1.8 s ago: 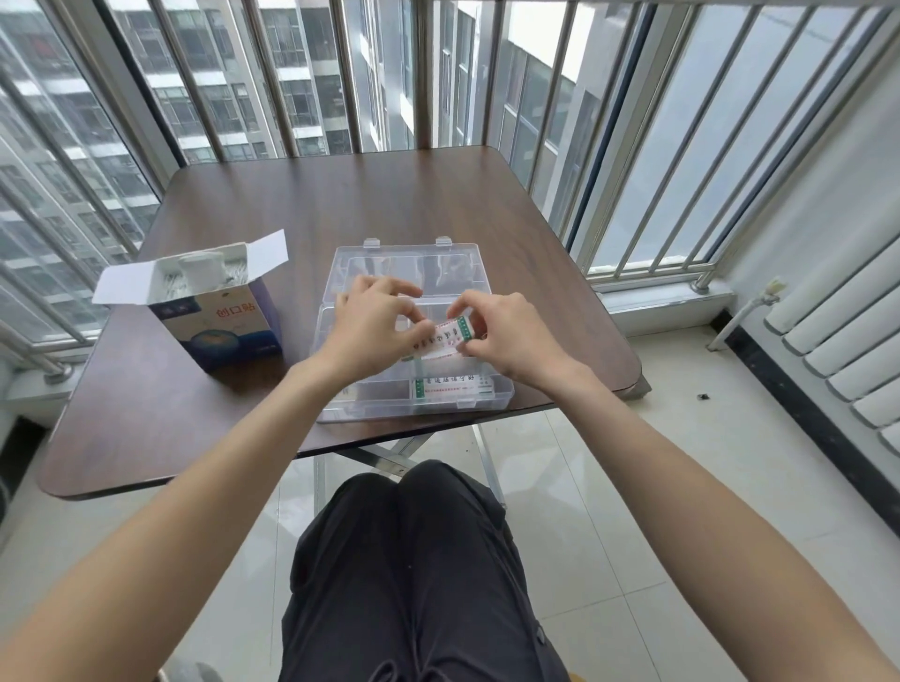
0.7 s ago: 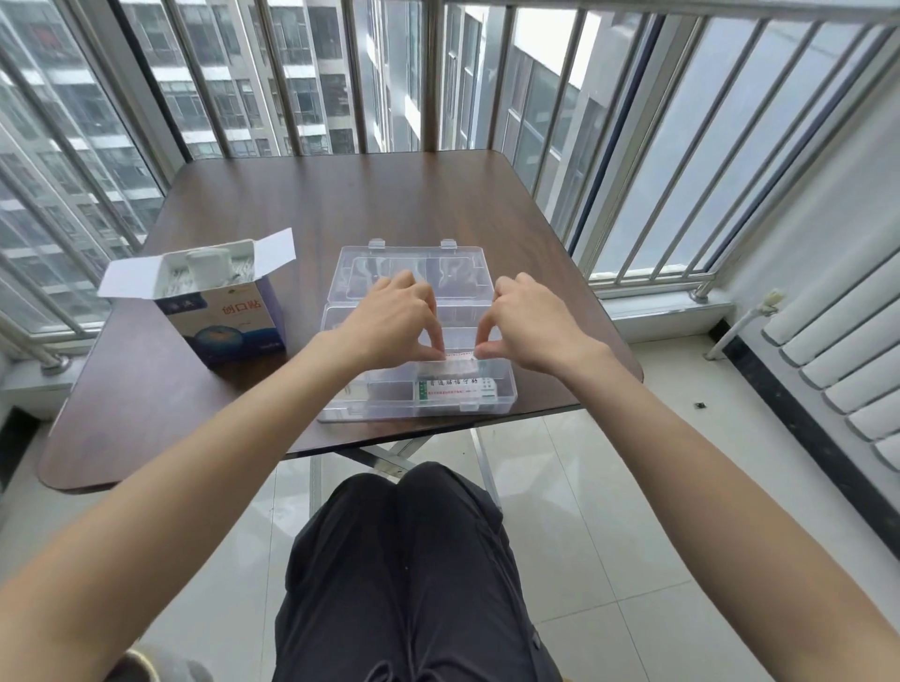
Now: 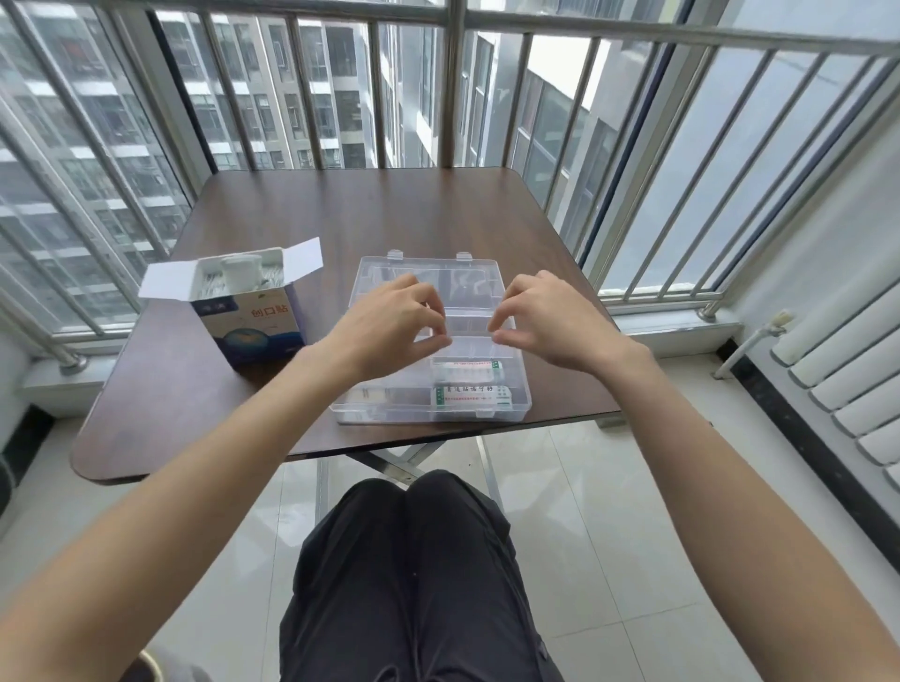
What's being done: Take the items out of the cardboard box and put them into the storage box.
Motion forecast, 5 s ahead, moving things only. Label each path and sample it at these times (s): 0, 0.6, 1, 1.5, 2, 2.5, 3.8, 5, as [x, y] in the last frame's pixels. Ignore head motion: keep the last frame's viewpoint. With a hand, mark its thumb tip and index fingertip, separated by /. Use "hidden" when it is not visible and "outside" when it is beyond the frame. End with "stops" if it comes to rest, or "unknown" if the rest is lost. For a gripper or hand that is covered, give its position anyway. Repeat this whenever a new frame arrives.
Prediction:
stack of white wrapped bandages: hidden hidden [233, 265] [258, 210] [434, 285] [476, 310] [466, 349] [468, 368]
left hand: [454, 336]/[442, 336] [253, 320]/[217, 248] [245, 317]/[219, 254] [254, 320]/[218, 249] [440, 296]/[432, 286] [468, 298]/[457, 311] [449, 335]/[447, 332] [459, 345]/[452, 344]
right hand: [487, 332]/[487, 330] [246, 263]/[232, 251] [214, 276]/[226, 270] [268, 183]/[271, 185] [443, 259]/[454, 278] [492, 273]/[477, 294] [493, 345]/[482, 340] [498, 337]/[481, 341]

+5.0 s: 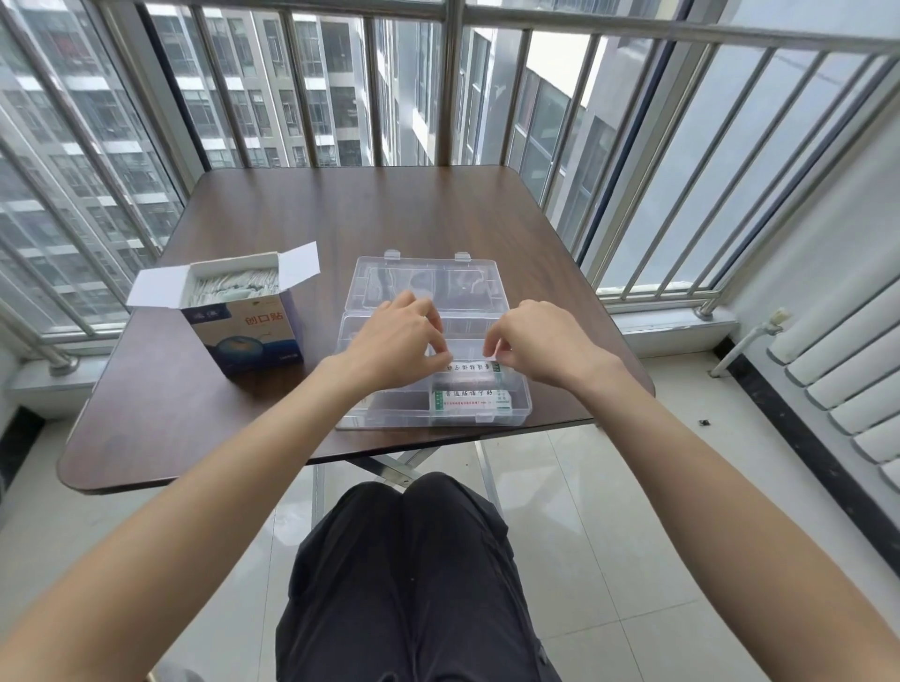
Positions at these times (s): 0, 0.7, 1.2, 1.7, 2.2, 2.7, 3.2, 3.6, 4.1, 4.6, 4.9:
bunch of wrapped bandages: hidden hidden hidden hidden hidden hidden hidden hidden [217, 275] [215, 224] [204, 214]
left hand: [459, 348]/[451, 347] [472, 359]/[466, 351] [472, 359]/[466, 351] [449, 341]/[452, 337] [235, 332]/[192, 253] [235, 333]/[193, 262] [234, 329]/[192, 258] [233, 328]/[196, 259] [231, 329]/[195, 261] [223, 335]/[188, 260] [237, 317]/[163, 236]
right hand: [499, 339]/[481, 344] [501, 343]/[488, 345] [489, 351]/[485, 352] [493, 319]/[489, 327] [237, 268]/[227, 261] [228, 261]/[218, 254] [221, 266]/[221, 272] [199, 275]/[206, 278] [203, 282]/[195, 279] [210, 205]/[207, 200] [213, 195]/[208, 188]

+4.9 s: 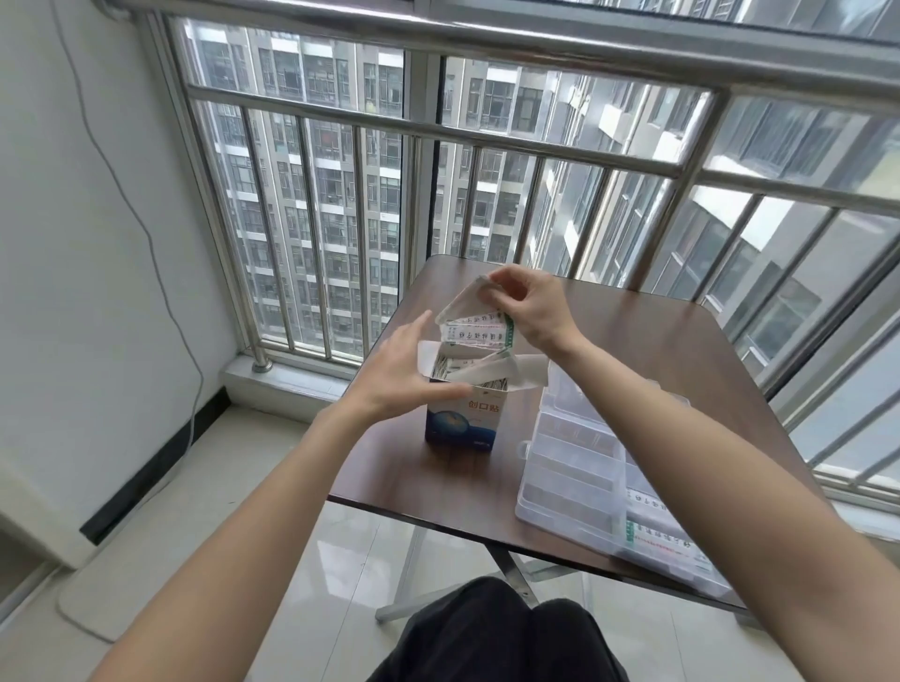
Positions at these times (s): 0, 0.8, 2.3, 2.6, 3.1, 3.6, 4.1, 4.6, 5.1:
bunch of wrapped bandages: [470, 301] [494, 297] [699, 442] [684, 444] [653, 430] [676, 447] [677, 476] [660, 504] [661, 503]
left hand: [475, 389]/[435, 310] [471, 347]/[437, 289] [678, 428]/[667, 422] [666, 439]/[672, 425] [639, 421]/[628, 418] [661, 431]/[659, 431] [672, 497]/[679, 456] [661, 483]/[647, 474] [661, 492]/[643, 479]
right hand: [483, 289]/[480, 283] [515, 281]/[515, 283] [746, 421]/[704, 434] [721, 449]/[720, 445] [699, 495]/[705, 512] [754, 453]/[735, 466] [690, 479]/[700, 471] [678, 487]/[670, 484] [692, 488]/[675, 478]

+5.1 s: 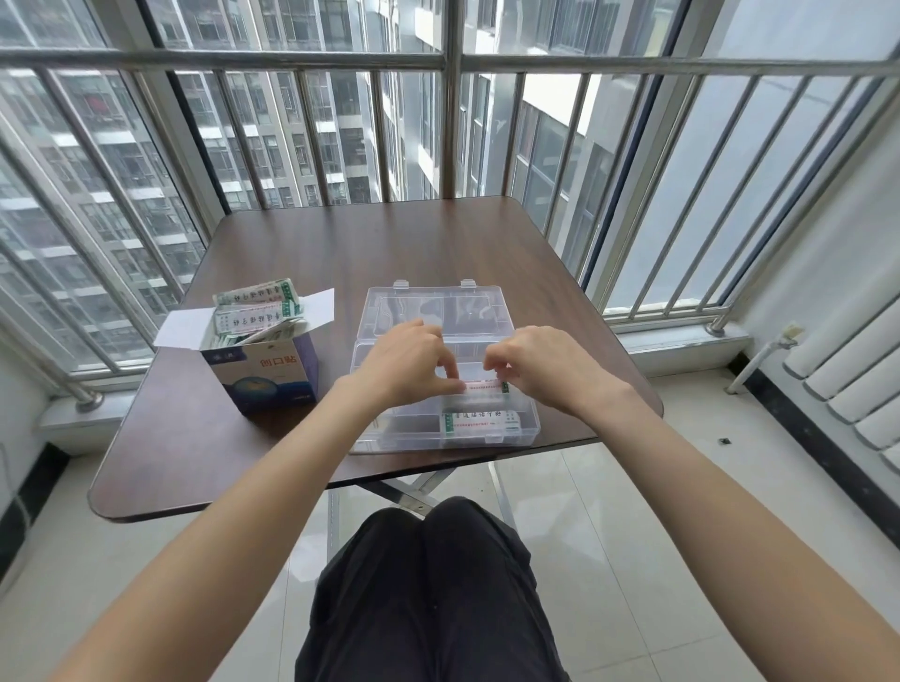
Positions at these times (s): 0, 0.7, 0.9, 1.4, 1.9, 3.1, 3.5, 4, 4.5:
fanned bunch of green and white bandages: [256, 312] [256, 312] [254, 314] [250, 317] [254, 317] [456, 296] [442, 320] [400, 345] [396, 341]
left hand: [472, 379]/[460, 373] [475, 345]/[440, 360] [346, 310]/[336, 292] [263, 349]/[211, 281] [258, 349]/[201, 275] [465, 325]/[467, 312] [456, 344]/[456, 331] [417, 366]/[405, 347] [410, 363]/[398, 338]
right hand: [496, 365]/[484, 363] [487, 350]/[482, 347] [384, 315]/[374, 303] [248, 328]/[249, 311] [266, 304]/[251, 301] [490, 297]/[495, 301] [473, 326]/[476, 314] [507, 337]/[506, 326] [486, 340]/[485, 336]

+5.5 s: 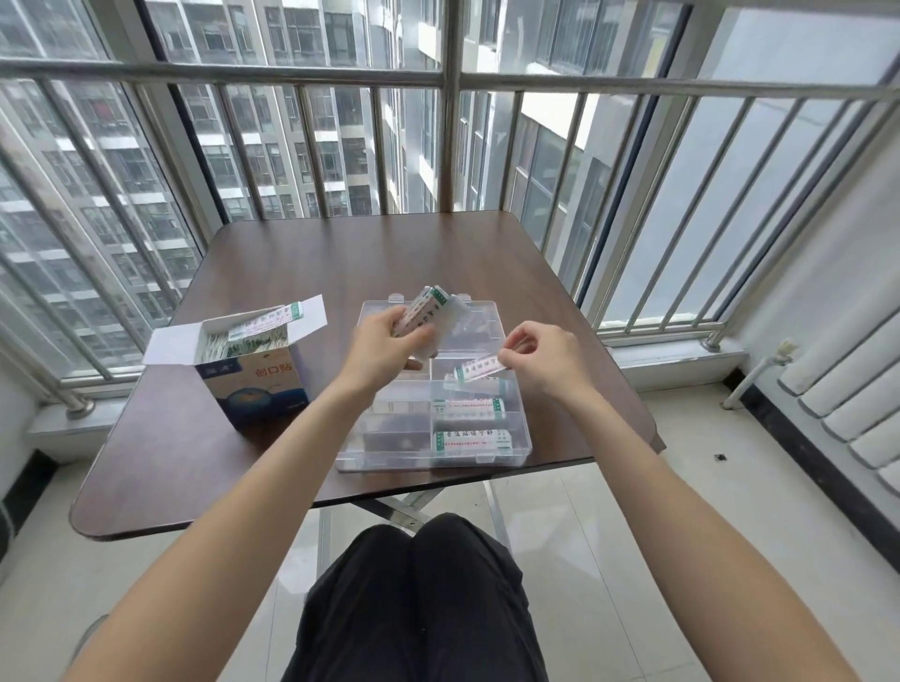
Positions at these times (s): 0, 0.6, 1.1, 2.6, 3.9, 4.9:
fanned bunch of green and white bandages: [429, 315] [456, 325] [431, 319] [463, 341] [463, 345] [463, 363]
left hand: [433, 325]/[433, 319] [456, 326]/[460, 322] [432, 322]/[438, 323] [466, 341]/[470, 342] [456, 343]/[463, 335] [478, 369]/[479, 348]
right hand: [502, 353]/[504, 351] [489, 320]/[485, 324] [476, 360]/[473, 358] [475, 344]/[481, 315] [476, 337]/[482, 333] [506, 333]/[492, 321]

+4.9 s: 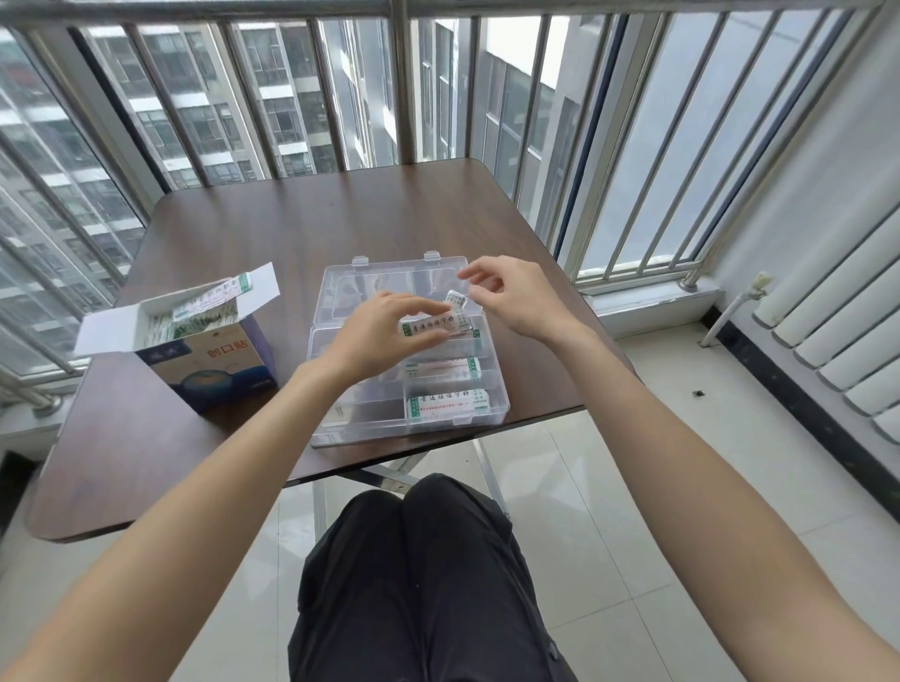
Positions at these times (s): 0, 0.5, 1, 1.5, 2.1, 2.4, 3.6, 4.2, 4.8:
clear plastic storage box: [402, 359] [402, 359] [402, 359] [402, 359] [402, 359] [402, 359] [402, 359] [424, 355] [425, 356]
fanned bunch of green and white bandages: [433, 325] [444, 343] [444, 343] [444, 347] [443, 346] [440, 345] [441, 348] [463, 340] [462, 339]
single green and white bandage: [458, 298] [459, 279] [443, 318] hidden hidden hidden hidden hidden hidden
left hand: [449, 329]/[449, 308] [433, 321]/[430, 322] [432, 306]/[420, 314] [444, 334]/[436, 324] [452, 329]/[445, 328] [432, 292]/[429, 307] [433, 335]/[430, 331] [448, 305]/[448, 313] [446, 312]/[441, 329]
right hand: [476, 289]/[461, 278] [486, 274]/[484, 271] [453, 313]/[459, 316] [449, 329]/[448, 328] [463, 344]/[463, 344] [456, 325]/[461, 329] [454, 328]/[453, 329] [483, 302]/[495, 323] [481, 311]/[493, 322]

